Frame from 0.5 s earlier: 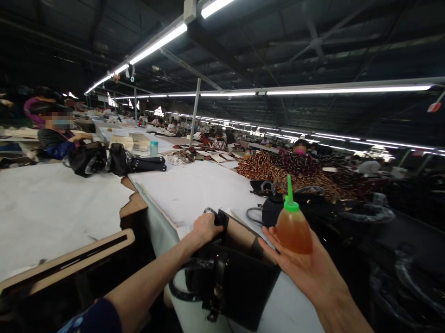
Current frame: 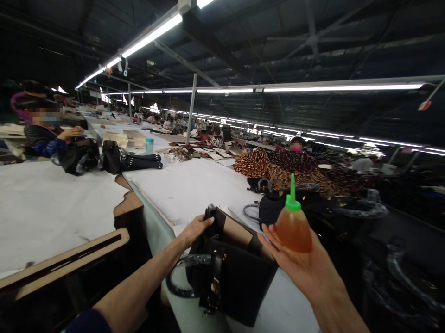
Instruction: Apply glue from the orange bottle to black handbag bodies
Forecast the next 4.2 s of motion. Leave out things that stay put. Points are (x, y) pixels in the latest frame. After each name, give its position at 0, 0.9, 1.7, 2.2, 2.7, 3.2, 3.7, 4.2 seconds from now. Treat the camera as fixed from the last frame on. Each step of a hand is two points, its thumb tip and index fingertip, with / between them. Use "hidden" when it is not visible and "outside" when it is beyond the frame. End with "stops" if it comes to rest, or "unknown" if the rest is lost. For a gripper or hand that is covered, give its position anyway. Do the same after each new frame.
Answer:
orange glue bottle with green nozzle: (293, 228) (272, 279) (257, 284) (255, 293) (257, 291) (257, 295) stops
black handbag with gold clasp: (233, 273) outside outside outside outside outside outside outside
left hand: (216, 218)/(219, 222) (185, 253)/(185, 256) (182, 271)/(179, 276) (183, 274)/(180, 276) (184, 273)/(181, 275) (186, 271)/(184, 271) (186, 270)/(185, 269) (187, 267)/(185, 267)
right hand: (296, 223)/(285, 221) (272, 280)/(274, 256) (255, 291)/(267, 259) (257, 304)/(264, 269) (258, 300)/(266, 267) (258, 298)/(265, 269) (256, 297)/(263, 270) (255, 295)/(264, 267)

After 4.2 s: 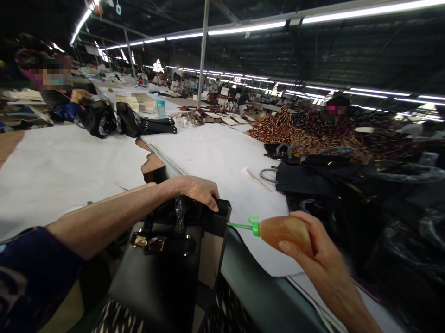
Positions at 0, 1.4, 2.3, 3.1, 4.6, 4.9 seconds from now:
orange glue bottle with green nozzle: (282, 235) (278, 268) (275, 282) (300, 248) (277, 214) (276, 216)
black handbag with gold clasp: (172, 261) (179, 255) (186, 249) (217, 185) (224, 201) (221, 206)
left hand: (216, 211)/(212, 212) (217, 208)/(214, 208) (218, 203)/(217, 205) (239, 166)/(234, 165) (243, 191)/(239, 189) (238, 197)/(238, 195)
right hand: (283, 235)/(290, 216) (279, 272)/(281, 245) (276, 286)/(279, 257) (303, 245)/(302, 234) (277, 215)/(284, 206) (277, 216)/(283, 208)

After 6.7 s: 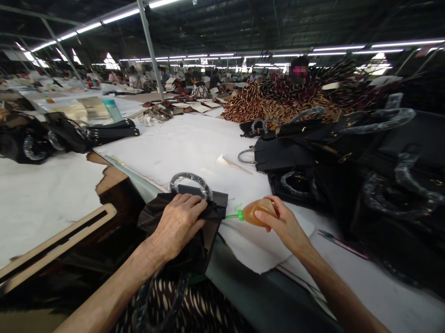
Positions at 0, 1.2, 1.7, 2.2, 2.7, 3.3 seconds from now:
orange glue bottle with green nozzle: (257, 213) (257, 237) (258, 245) (261, 258) (263, 262) (264, 279)
right hand: (257, 210)/(261, 203) (256, 235)/(259, 219) (258, 244)/(259, 226) (263, 253)/(261, 243) (265, 254)/(262, 253) (265, 267)/(254, 269)

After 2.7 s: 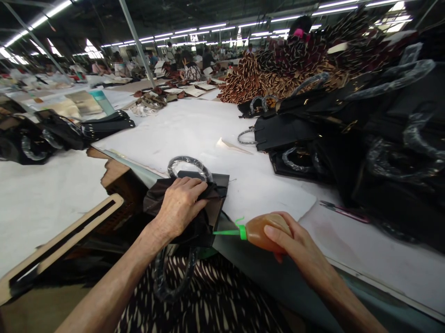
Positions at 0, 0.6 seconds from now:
orange glue bottle with green nozzle: (265, 231) (267, 246)
right hand: (267, 224)/(264, 224) (267, 235)/(257, 239)

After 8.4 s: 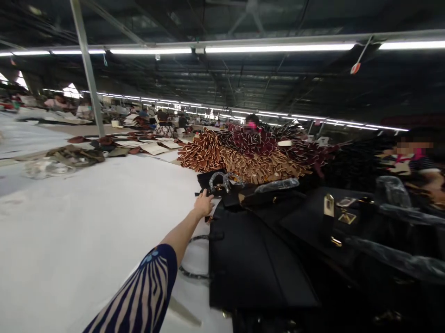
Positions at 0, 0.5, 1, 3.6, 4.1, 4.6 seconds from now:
black handbag with wrapped handles: (212, 184) (211, 186) (85, 300) hidden hidden hidden
left hand: (214, 205)/(213, 199) (211, 187)/(211, 190) (0, 297)/(23, 268) unknown

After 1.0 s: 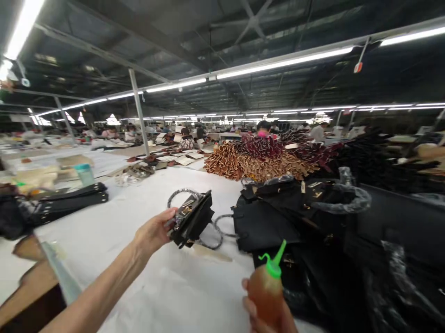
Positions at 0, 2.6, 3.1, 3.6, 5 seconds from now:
orange glue bottle with green nozzle: (266, 291) (262, 271) (240, 253) (245, 254) (234, 257)
black handbag with wrapped handles: (193, 219) outside outside outside outside
right hand: (264, 281)/(248, 286) (266, 257)/(250, 269) (248, 246)/(232, 254) (256, 248)/(236, 255) (251, 250)/(222, 260)

